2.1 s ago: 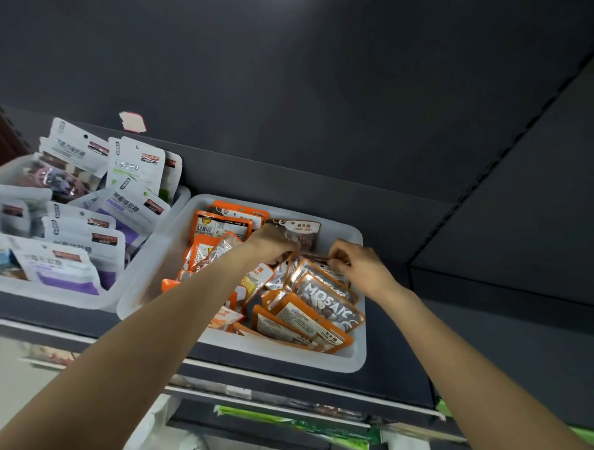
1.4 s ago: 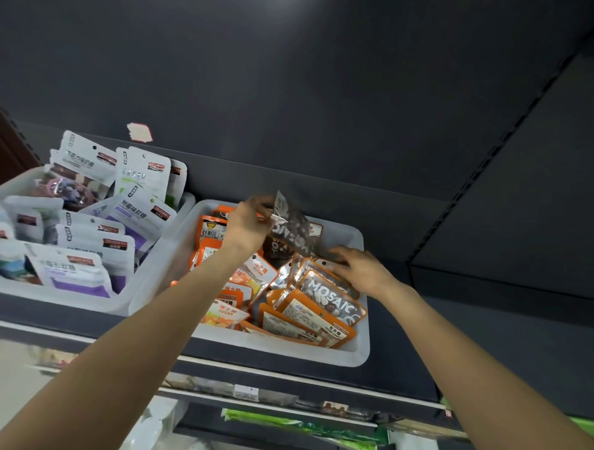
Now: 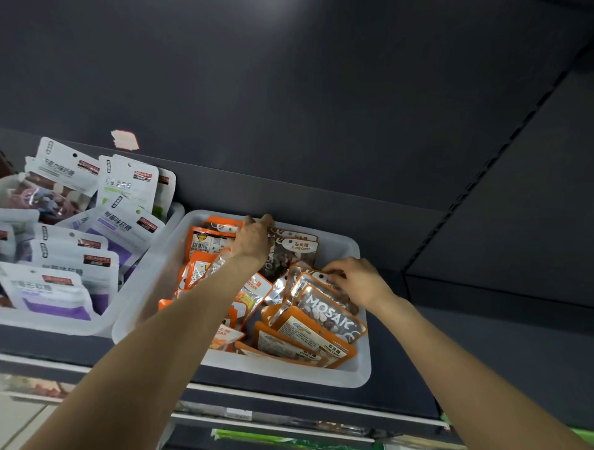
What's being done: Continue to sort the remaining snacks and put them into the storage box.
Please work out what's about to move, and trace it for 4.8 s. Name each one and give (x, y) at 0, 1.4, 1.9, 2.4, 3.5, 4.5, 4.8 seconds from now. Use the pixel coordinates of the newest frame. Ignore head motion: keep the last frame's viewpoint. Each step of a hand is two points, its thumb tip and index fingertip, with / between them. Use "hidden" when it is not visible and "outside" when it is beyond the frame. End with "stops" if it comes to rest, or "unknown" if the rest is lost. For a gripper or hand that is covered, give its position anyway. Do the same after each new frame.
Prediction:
brown stone candy packet: (277, 253) (317, 253) (312, 243) (320, 256) (321, 247) stops
brown stone candy packet: hidden hidden hidden hidden (301, 248) (319, 259) (305, 261)
left hand: (269, 237)/(271, 222) (295, 273)/(298, 260) (293, 278)/(299, 262) (283, 279)/(298, 265) (280, 225)/(286, 224) (295, 271)/(299, 264) (303, 273)/(302, 290)
right hand: (328, 273)/(319, 272) (339, 242)/(334, 242) (337, 243)/(336, 242) (330, 252)/(324, 246) (328, 274)/(328, 275) (350, 266)/(350, 248) (360, 268)/(361, 254)

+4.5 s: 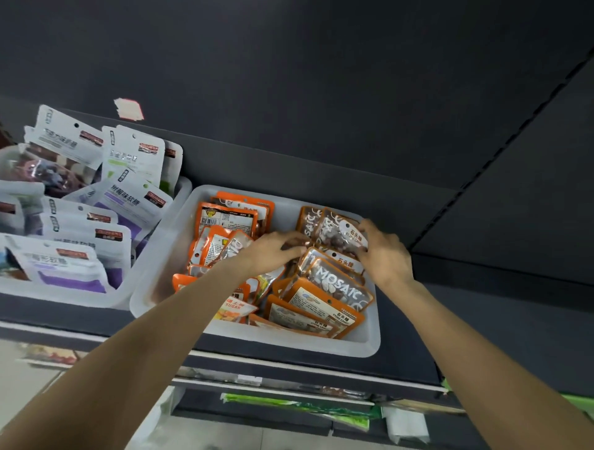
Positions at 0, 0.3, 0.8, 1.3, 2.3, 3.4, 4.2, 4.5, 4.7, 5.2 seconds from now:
brown stone candy packet: (340, 235) (326, 236) (297, 204) (297, 204) (297, 204) (297, 204) (297, 204) hidden hidden hidden
brown stone candy packet: hidden hidden (315, 247) (319, 236) (323, 239) (326, 238) (327, 240) (326, 221) stops
brown stone candy packet: hidden hidden hidden hidden hidden (305, 270) (306, 263) (303, 243) (306, 254) (328, 243)
left hand: (306, 247)/(309, 241) (315, 249)/(314, 266) (304, 244)/(303, 231) (306, 220)/(305, 214) (308, 257)/(316, 228) (297, 249)/(298, 247) (300, 246)/(303, 246) (307, 221)/(310, 220) (311, 237)/(312, 234) (304, 263)/(318, 262)
right hand: (360, 243)/(360, 225) (370, 245)/(371, 230) (333, 284)/(354, 231) (331, 283)/(352, 217) (332, 264)/(340, 229) (342, 275)/(366, 237) (352, 234)/(351, 236) (337, 236)/(336, 237) (331, 255)/(333, 251) (348, 244)/(352, 252)

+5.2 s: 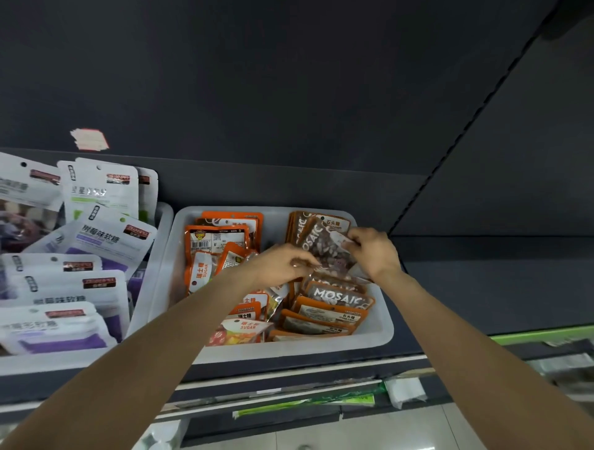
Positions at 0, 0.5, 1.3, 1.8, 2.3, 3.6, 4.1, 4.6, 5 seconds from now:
brown stone candy packet: (327, 245) (330, 253) (316, 231) (316, 231) (316, 231) (316, 231) (321, 228) hidden hidden
brown stone candy packet: hidden hidden hidden hidden hidden (292, 249) (291, 249) (291, 232) (294, 236)
left hand: (310, 269)/(322, 265) (313, 248)/(308, 226) (259, 273)/(271, 259) (287, 278)/(292, 260) (292, 273)/(291, 269) (295, 227)/(298, 228) (287, 241)/(286, 236) (278, 216)/(279, 216) (276, 222)/(275, 223)
right hand: (344, 242)/(350, 248) (357, 252)/(347, 254) (345, 260)/(333, 259) (352, 256)/(346, 261) (353, 255)/(341, 263) (336, 258)/(331, 254) (348, 232)/(338, 231) (325, 231)/(318, 223) (327, 222)/(326, 220)

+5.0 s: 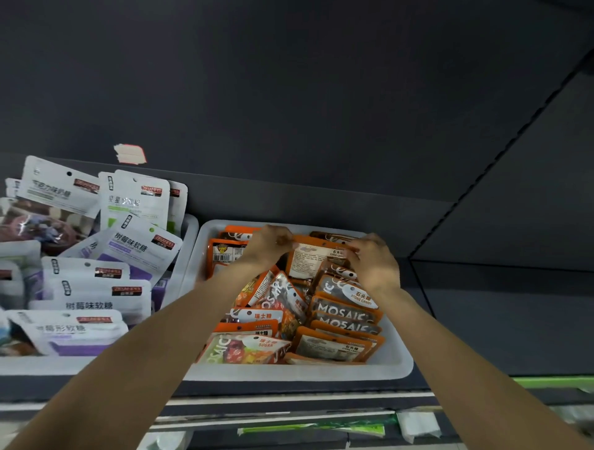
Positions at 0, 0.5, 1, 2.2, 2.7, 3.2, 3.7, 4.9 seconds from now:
brown stone candy packet: (316, 258) (311, 264) (314, 239) (337, 244) (337, 244) (337, 244) (337, 244) hidden
brown stone candy packet: hidden hidden hidden hidden hidden hidden (296, 264) (307, 232)
left hand: (297, 241)/(296, 242) (310, 251)/(309, 252) (302, 236)/(294, 203) (314, 260)/(317, 251) (308, 288)/(304, 270) (296, 275)/(299, 265) (287, 254)/(290, 252) (284, 239)/(291, 232)
right hand: (348, 244)/(346, 242) (315, 233)/(315, 250) (335, 228)/(324, 223) (354, 258)/(347, 262) (355, 261)/(343, 249) (360, 259)/(347, 254) (357, 260)/(348, 255) (343, 240)/(342, 215)

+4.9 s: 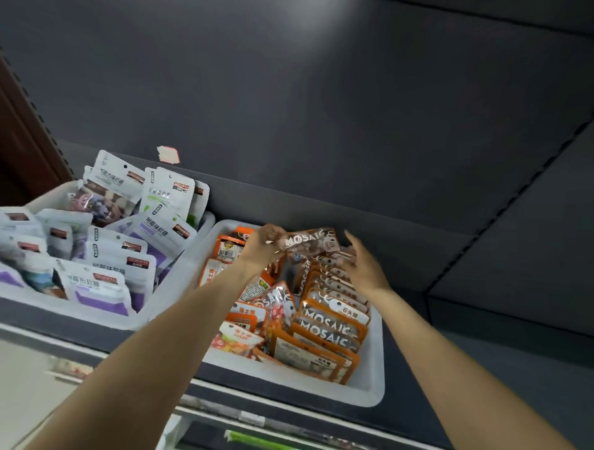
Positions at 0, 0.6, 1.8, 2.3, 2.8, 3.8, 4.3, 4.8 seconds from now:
brown stone candy packet: (307, 243) (318, 253) (339, 260) stops
brown stone candy packet: hidden hidden hidden hidden (324, 325) (332, 301) (340, 310) (326, 332)
left hand: (282, 245)/(286, 238) (312, 258)/(308, 239) (317, 287)/(318, 275) (307, 338)/(321, 315) (298, 341)/(298, 336) (324, 304)/(331, 304) (311, 297)/(323, 279) (287, 343)/(297, 334)
right hand: (339, 256)/(345, 232) (337, 266)/(333, 258) (362, 290)/(361, 270) (356, 316)/(353, 299) (352, 307)/(347, 303) (360, 306)/(356, 265) (362, 323)/(356, 302) (345, 328)/(343, 315)

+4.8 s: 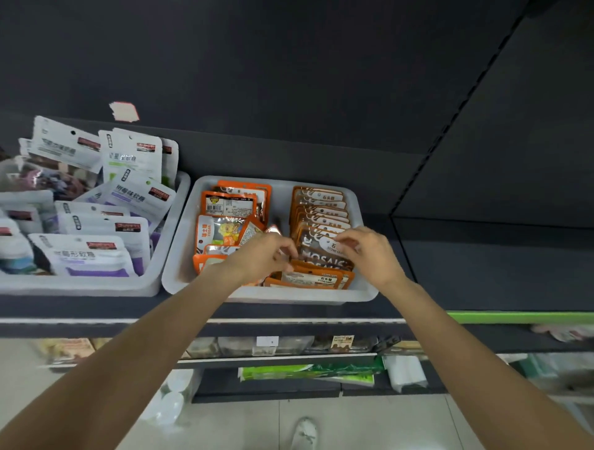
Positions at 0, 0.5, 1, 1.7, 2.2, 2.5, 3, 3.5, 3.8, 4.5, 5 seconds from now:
orange-backed stone candy packet: (314, 276) (312, 272) (319, 267) (311, 258) (311, 234) (302, 232) (285, 244) (292, 255) (306, 257) (324, 247) (337, 244)
orange-backed stone candy packet: hidden hidden hidden hidden (325, 268) (319, 269) (313, 260) (331, 267) (339, 274) (324, 273) (320, 268)
left hand: (294, 266)/(301, 258) (294, 271)/(294, 259) (296, 254)/(301, 253) (300, 236)/(305, 235) (331, 286)/(328, 250) (310, 258)/(315, 247) (266, 237)/(272, 232) (270, 241)/(278, 237) (289, 238)/(295, 234) (308, 275)/(311, 244) (307, 278)/(307, 241)
right hand: (339, 245)/(335, 236) (330, 267)/(330, 265) (343, 264)/(343, 264) (330, 260)/(328, 261) (327, 252)/(334, 247) (321, 241)/(317, 241) (324, 263)/(324, 231) (344, 255)/(329, 234) (346, 260)/(341, 245) (334, 242)/(323, 236) (349, 234)/(339, 227)

